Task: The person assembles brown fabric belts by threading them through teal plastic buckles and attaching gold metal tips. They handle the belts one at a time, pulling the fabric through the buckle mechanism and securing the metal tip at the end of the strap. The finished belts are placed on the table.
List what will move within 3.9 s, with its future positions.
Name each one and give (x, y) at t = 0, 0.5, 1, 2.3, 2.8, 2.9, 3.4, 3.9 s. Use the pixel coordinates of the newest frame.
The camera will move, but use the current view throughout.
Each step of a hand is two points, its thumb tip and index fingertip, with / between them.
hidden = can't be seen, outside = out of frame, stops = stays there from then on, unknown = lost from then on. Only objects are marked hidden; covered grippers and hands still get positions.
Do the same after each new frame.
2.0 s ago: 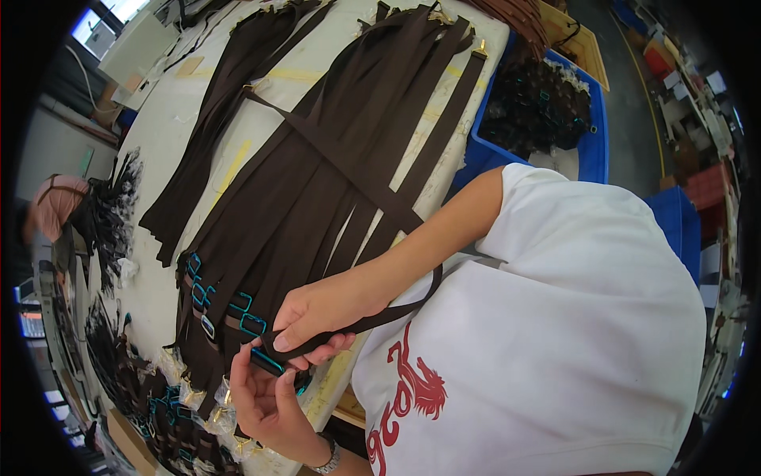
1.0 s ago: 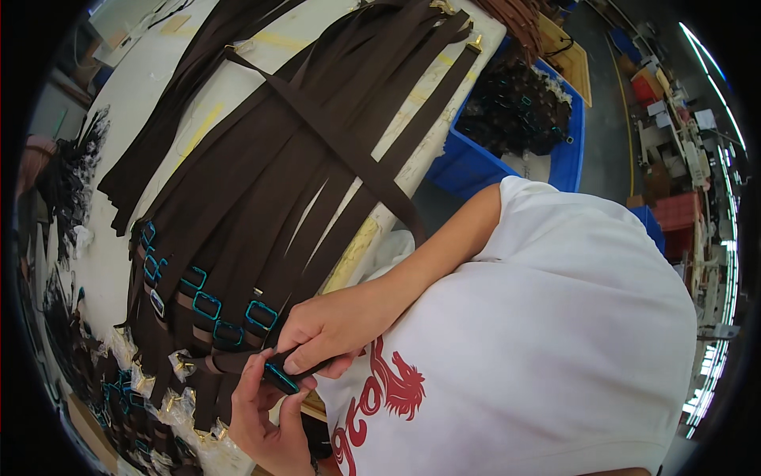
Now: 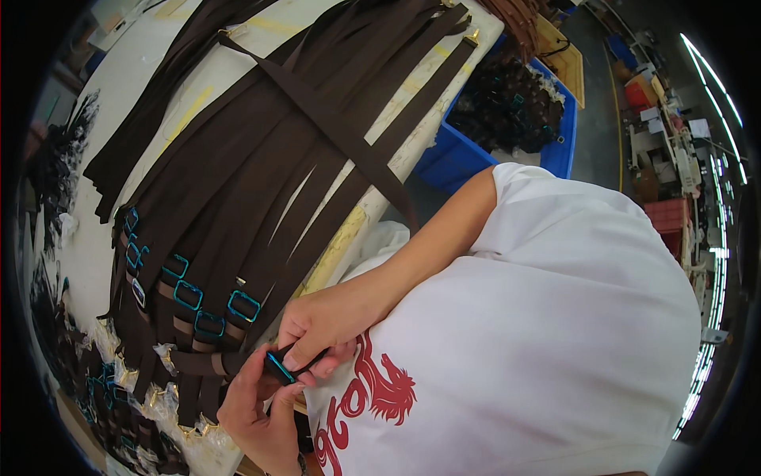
long brown fabric strap: (385, 181) (385, 180) (383, 185) (346, 184) (253, 165) (260, 185) (301, 191) (312, 219)
short strap with teal buckle and gold clasp: (274, 365) (276, 369) (275, 372) (213, 363) (137, 403) (174, 380) (242, 382) (286, 387)
left hand: (294, 387)/(264, 352) (305, 386)/(263, 351) (303, 390)/(261, 357) (179, 415)/(182, 410) unknown
right hand: (292, 373)/(320, 388) (298, 373)/(325, 388) (299, 379)/(324, 392) (258, 376)/(229, 349) (165, 385)/(141, 357) (202, 368)/(188, 343) (285, 398)/(249, 387) (300, 391)/(300, 396)

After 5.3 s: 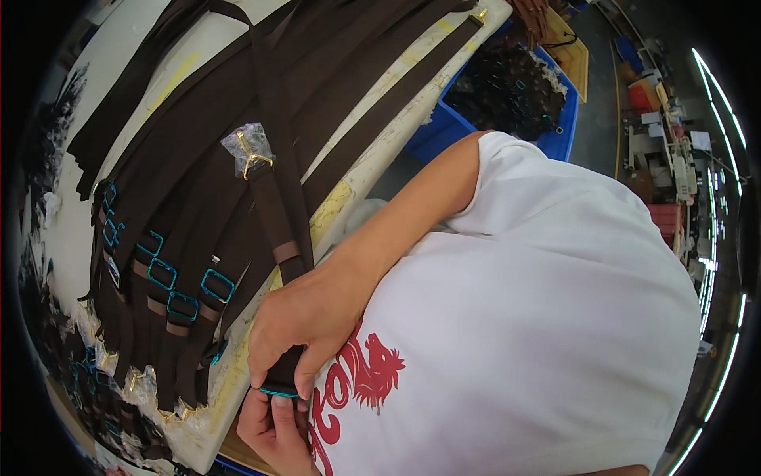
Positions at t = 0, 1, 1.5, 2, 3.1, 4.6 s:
long brown fabric strap: (294, 202) (299, 207) (298, 206) (293, 190) (282, 302) (294, 182)
short strap with teal buckle and gold clasp: (281, 381) (277, 373) (258, 370) (277, 374) (189, 317) (201, 278)
left hand: (265, 395)/(258, 386) (263, 379)/(267, 367) (243, 378)/(242, 369) (254, 385)/(249, 376) (215, 351)/(224, 340) (218, 321)/(229, 298)
right hand: (315, 400)/(271, 385) (309, 388)/(266, 371) (290, 388)/(247, 362) (312, 402)/(276, 381) (203, 293)/(166, 284) (207, 325)/(211, 325)

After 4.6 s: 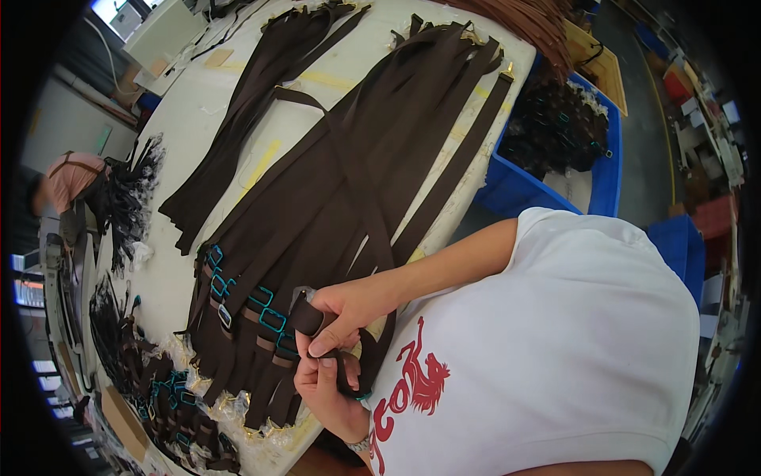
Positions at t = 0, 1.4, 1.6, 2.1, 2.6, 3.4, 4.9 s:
long brown fabric strap: (382, 252) (370, 275) (364, 268) (367, 261) (387, 276) (394, 262) (379, 271)
short strap with teal buckle and gold clasp: (312, 321) (298, 329) (305, 325) (300, 313) (298, 350) (292, 401) (322, 388)
left hand: (324, 352)/(332, 337) (309, 361)/(318, 359) (323, 360)/(311, 343) (297, 344)/(296, 339) (311, 395)/(292, 388) (265, 434)/(258, 409) (306, 407)/(306, 393)
right hand: (316, 354)/(316, 355) (285, 343)/(303, 374) (296, 343)/(315, 369) (300, 342)/(313, 356) (304, 384)/(340, 396) (332, 404)/(326, 384) (336, 395)/(347, 379)

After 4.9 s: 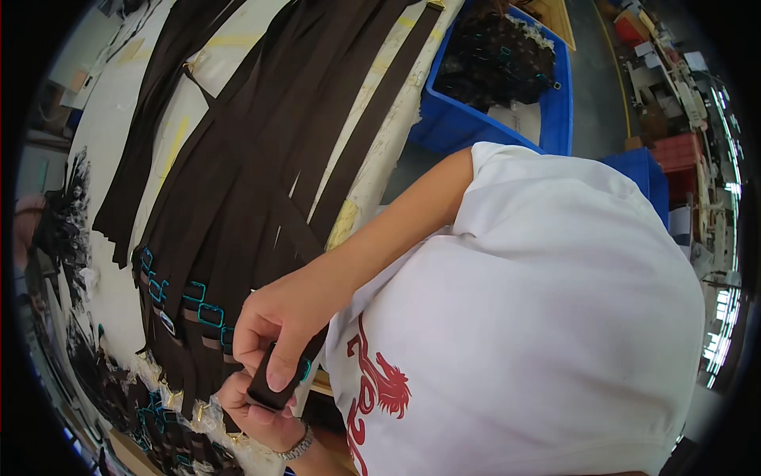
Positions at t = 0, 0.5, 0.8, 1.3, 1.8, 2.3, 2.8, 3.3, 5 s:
long brown fabric strap: (302, 238) (315, 238) (320, 237) (322, 233) (358, 167) (353, 174) (196, 177) (188, 151) (173, 214)
short strap with teal buckle and gold clasp: (271, 387) (290, 400) (298, 384) (301, 412) (291, 384) (281, 378) (173, 391) (189, 338) (193, 313)
left hand: (260, 412)/(264, 391) (312, 417)/(270, 380) (337, 391)/(291, 368) (335, 403)/(298, 386) (313, 393)/(281, 383) (301, 396)/(291, 395) (166, 440)/(182, 451) (178, 400)/(189, 415) outside
right hand: (280, 396)/(291, 373) (304, 407)/(338, 392) (321, 399)/(355, 381) (333, 394)/(370, 377) (323, 394)/(321, 355) (314, 397)/(341, 362) (236, 113)/(267, 103) outside unknown

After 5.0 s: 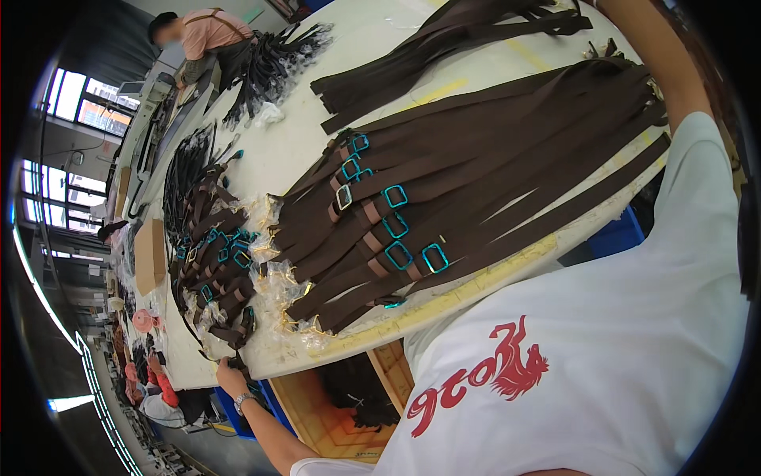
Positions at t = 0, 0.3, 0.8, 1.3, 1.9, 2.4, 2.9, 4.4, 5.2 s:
long brown fabric strap: (499, 32) (518, 79) (496, 117) (495, 124) (498, 128) (509, 126) (497, 134) (475, 162) (486, 198)
short strap with teal buckle and gold clasp: (235, 362) (189, 346) (325, 235) (351, 239) (371, 263) (371, 249) (406, 253) (402, 277) (412, 308)
left hand: (229, 369)/(225, 357) (180, 347)/(175, 345) (332, 236)/(339, 233) (344, 242)/(347, 231) (364, 272)/(368, 283) (298, 263)/(290, 275) (409, 263)/(395, 225) (405, 301)/(395, 262) (414, 335)/(408, 296)
right hand: outside (377, 157)/(390, 179) (351, 214)/(367, 242) (379, 238)/(387, 239) (389, 265)/(397, 249) (410, 251)/(418, 248) (416, 260)/(427, 257) (423, 291)/(435, 307) (434, 322)/(444, 336)

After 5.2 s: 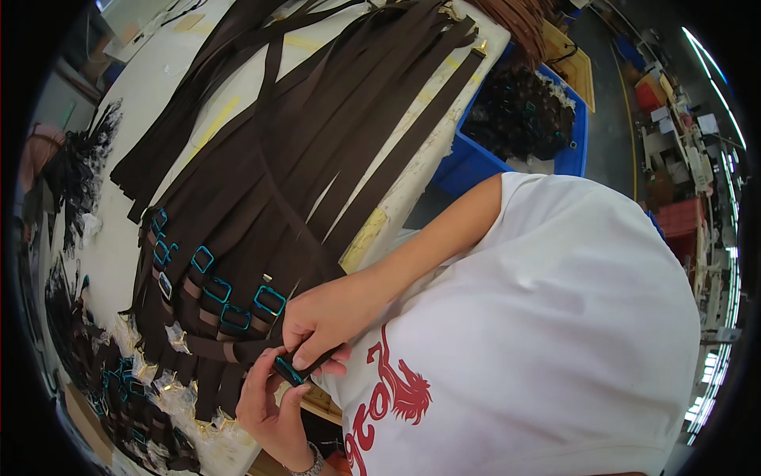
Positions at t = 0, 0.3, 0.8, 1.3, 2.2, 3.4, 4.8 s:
long brown fabric strap: (285, 214) (300, 219) (283, 192) (281, 198) (271, 186) (326, 238) (338, 237)
short strap with teal buckle and gold clasp: (276, 363) (273, 365) (241, 361) (232, 334) (199, 370) (331, 388) (318, 373)
left hand: (299, 384)/(267, 352) (294, 384)/(261, 351) (245, 375)/(223, 362) (271, 350)/(266, 370) (148, 461)/(142, 439) (307, 404)/(319, 413) (306, 382)/(319, 399)
right hand: (302, 367)/(322, 373) (293, 371)/(319, 378) (263, 362)/(231, 362) (262, 344)/(244, 335) (204, 355)/(180, 339) (339, 387)/(317, 382) (344, 391)/(314, 371)

